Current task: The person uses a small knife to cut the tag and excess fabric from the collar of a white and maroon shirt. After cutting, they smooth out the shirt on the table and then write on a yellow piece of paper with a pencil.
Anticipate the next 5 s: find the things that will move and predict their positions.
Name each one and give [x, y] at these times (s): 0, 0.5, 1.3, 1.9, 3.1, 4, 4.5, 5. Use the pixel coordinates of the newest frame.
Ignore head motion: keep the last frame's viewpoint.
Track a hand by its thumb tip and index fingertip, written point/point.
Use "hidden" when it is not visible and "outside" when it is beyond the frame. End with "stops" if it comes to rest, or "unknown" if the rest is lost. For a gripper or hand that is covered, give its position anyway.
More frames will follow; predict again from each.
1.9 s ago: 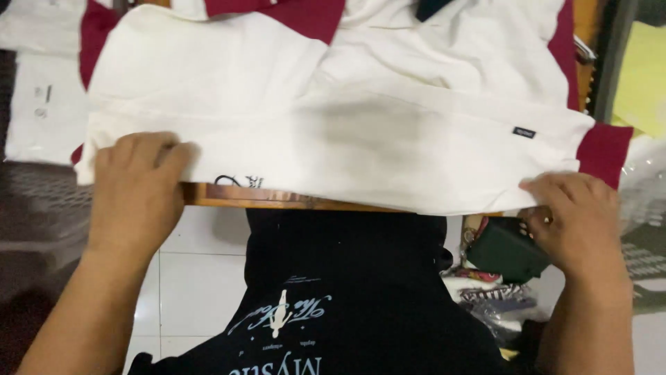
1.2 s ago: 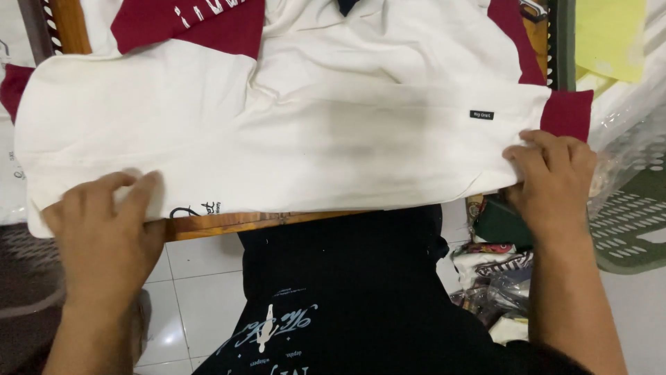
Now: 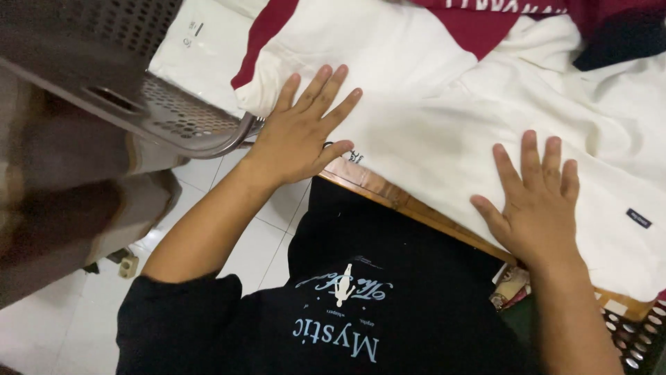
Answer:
white and maroon shirt: [468, 109] [463, 117] [490, 99] [473, 109] [480, 99] [515, 89] [508, 82] [508, 82]
yellow paper sheet: outside outside outside outside outside outside outside [576, 168]
left hand: [353, 143]/[359, 90] [281, 99]/[285, 98] [423, 114]/[436, 81] [360, 130]/[367, 134] [495, 148]/[521, 109] [598, 194]/[649, 154] unknown
right hand: [475, 201]/[499, 147] [405, 172]/[393, 149] [494, 137]/[499, 129] [491, 200]/[475, 165] [566, 155]/[591, 136] outside outside outside

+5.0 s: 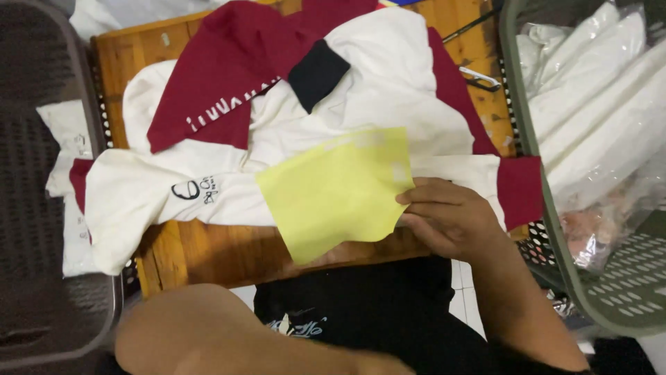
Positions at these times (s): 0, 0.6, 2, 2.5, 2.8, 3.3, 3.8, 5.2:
yellow paper sheet: [335, 193] [304, 224] [314, 229] [312, 228] [316, 250] [325, 247] [321, 241] [321, 241]
dark pencil: [468, 27] [468, 27] [367, 205] [302, 206] [310, 235] [323, 216] [316, 202] [325, 208]
right hand: [404, 220]/[403, 214] [364, 173]/[370, 178] [410, 166]/[348, 195] [267, 204]/[268, 186] [283, 228]/[272, 213] [286, 219]/[290, 209] [288, 209]/[284, 207] [294, 208]/[290, 209]

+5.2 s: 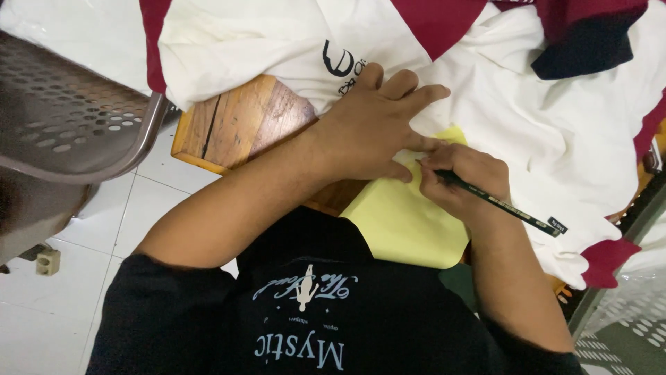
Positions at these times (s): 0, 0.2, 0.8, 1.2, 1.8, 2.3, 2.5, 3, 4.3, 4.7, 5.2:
yellow paper sheet: [411, 208] [410, 207] [411, 207] [412, 205] [411, 204] [411, 202] [411, 202] [410, 202] [409, 202] [430, 197] [444, 189]
dark pencil: [489, 198] [496, 198] [494, 198] [498, 201] [496, 199] [498, 198] [497, 195] [505, 195] [501, 195] outside outside
left hand: [410, 179]/[435, 146] [409, 178]/[440, 146] [408, 179]/[439, 146] [411, 178]/[444, 145] [410, 176]/[444, 145] [409, 176]/[444, 144] [409, 176]/[441, 147] [408, 176]/[443, 144] [408, 176]/[442, 145] [410, 169]/[445, 147] [423, 159]/[468, 122]
right hand: [425, 165]/[429, 167] [430, 168]/[432, 168] [429, 164]/[433, 167] [434, 165]/[440, 165] [432, 166]/[437, 164] [435, 167]/[439, 160] [434, 163]/[438, 161] [439, 163]/[442, 161] [442, 161]/[445, 160] outside/[653, 174] [647, 156]/[654, 157]

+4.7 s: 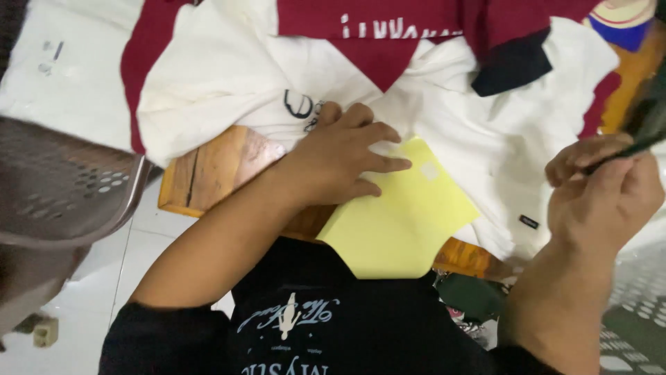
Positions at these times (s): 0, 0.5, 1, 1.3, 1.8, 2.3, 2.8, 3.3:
yellow paper sheet: [399, 214] [406, 205] [408, 207] [400, 211] [429, 221] [467, 258] [463, 301] [353, 279]
dark pencil: [626, 153] [610, 118] [656, 64] [610, 44] [644, 51] outside outside hidden
small white sticker label: [388, 181] [388, 181] [388, 181] [388, 181] [388, 181] [388, 181] [379, 195] [421, 197]
left hand: [376, 191]/[404, 166] [383, 181]/[415, 144] [390, 178]/[416, 147] [384, 182]/[417, 151] [415, 191]/[451, 153] [454, 234]/[481, 188] [433, 259]/[443, 222] [308, 252]/[309, 234]
right hand: [605, 155]/[583, 166] [589, 148]/[597, 147] [650, 103]/[652, 94] [631, 77]/[623, 62] [641, 97]/[657, 72] [448, 235]/[501, 200] [438, 251]/[451, 239] [440, 214]/[446, 214]

